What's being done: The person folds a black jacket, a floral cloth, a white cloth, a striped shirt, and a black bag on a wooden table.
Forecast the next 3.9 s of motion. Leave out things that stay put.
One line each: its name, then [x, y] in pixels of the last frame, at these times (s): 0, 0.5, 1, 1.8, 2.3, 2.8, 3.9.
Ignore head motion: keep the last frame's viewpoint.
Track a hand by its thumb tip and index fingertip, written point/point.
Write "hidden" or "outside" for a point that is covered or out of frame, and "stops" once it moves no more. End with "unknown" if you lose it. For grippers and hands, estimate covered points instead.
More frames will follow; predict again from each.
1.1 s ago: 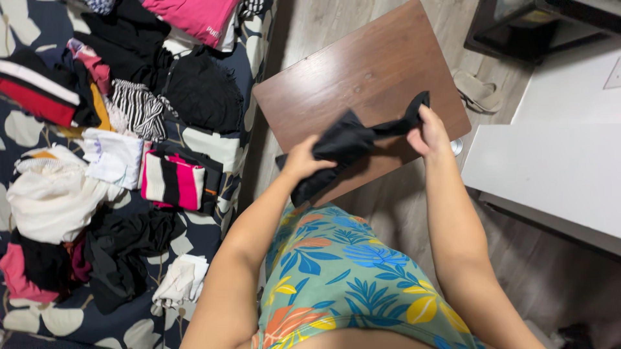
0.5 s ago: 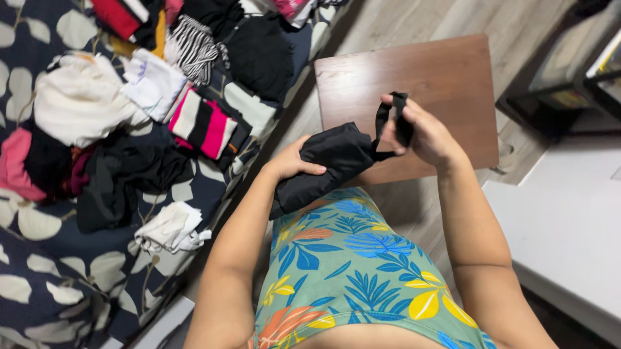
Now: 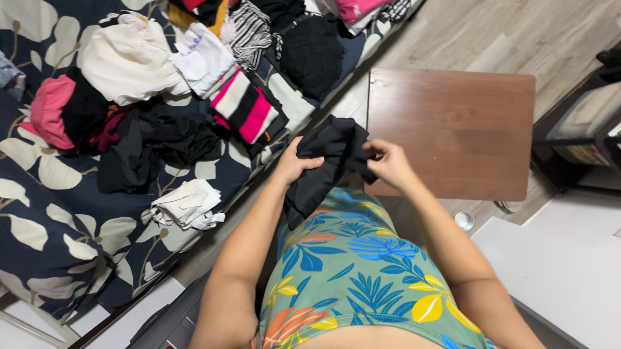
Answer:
black cloth bag with strap: [328, 163] [306, 150] [308, 125] [309, 135] [318, 121] [313, 153] [322, 126]
left hand: [324, 160]/[314, 139] [304, 141]/[296, 122] [305, 123]/[298, 115] [310, 127]/[302, 123] [286, 118]/[289, 91] [297, 134]/[306, 127] [313, 151]/[303, 98]
right hand: [363, 159]/[362, 147] [314, 127]/[313, 116] [310, 120]/[321, 104] [315, 130]/[321, 111] [333, 123]/[337, 102] [318, 157]/[322, 122] [352, 125]/[350, 101]

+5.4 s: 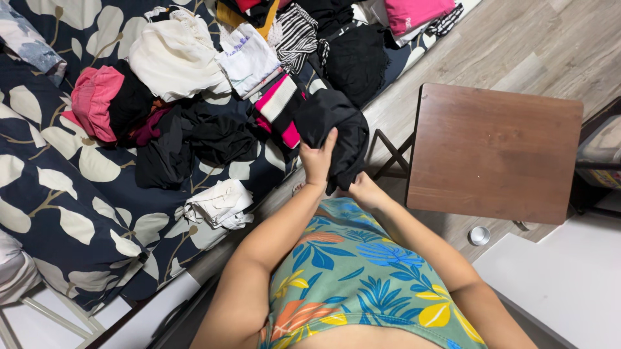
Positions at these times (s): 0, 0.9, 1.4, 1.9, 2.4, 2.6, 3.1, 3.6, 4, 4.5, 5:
black cloth bag with strap: [337, 131] [312, 123] [325, 118] [298, 121] [312, 127] [314, 145] [282, 167] [260, 148] [249, 146] [240, 158] [240, 158]
crumpled black garment: [225, 138] [225, 138] [225, 138] [225, 138] [225, 138] [225, 138] [225, 138] [225, 138] [225, 138] [222, 109] [254, 173]
left hand: [333, 130]/[318, 123] [332, 157]/[308, 136] [334, 164]/[303, 133] [331, 167]/[309, 149] [318, 174]/[317, 170] [303, 178]/[300, 178] [287, 180]/[274, 175] [280, 151]/[289, 154] [282, 153]/[259, 132] [267, 149]/[258, 143] [288, 144]/[301, 137]
right hand: [337, 182]/[332, 173] [334, 165]/[349, 132] [341, 164]/[344, 132] [325, 156]/[331, 126] [348, 159]/[342, 128] [355, 165]/[344, 144] [329, 166]/[306, 148] [304, 150]/[274, 138] [297, 98]/[284, 47] [320, 115]/[314, 113] [391, 227]/[373, 216]

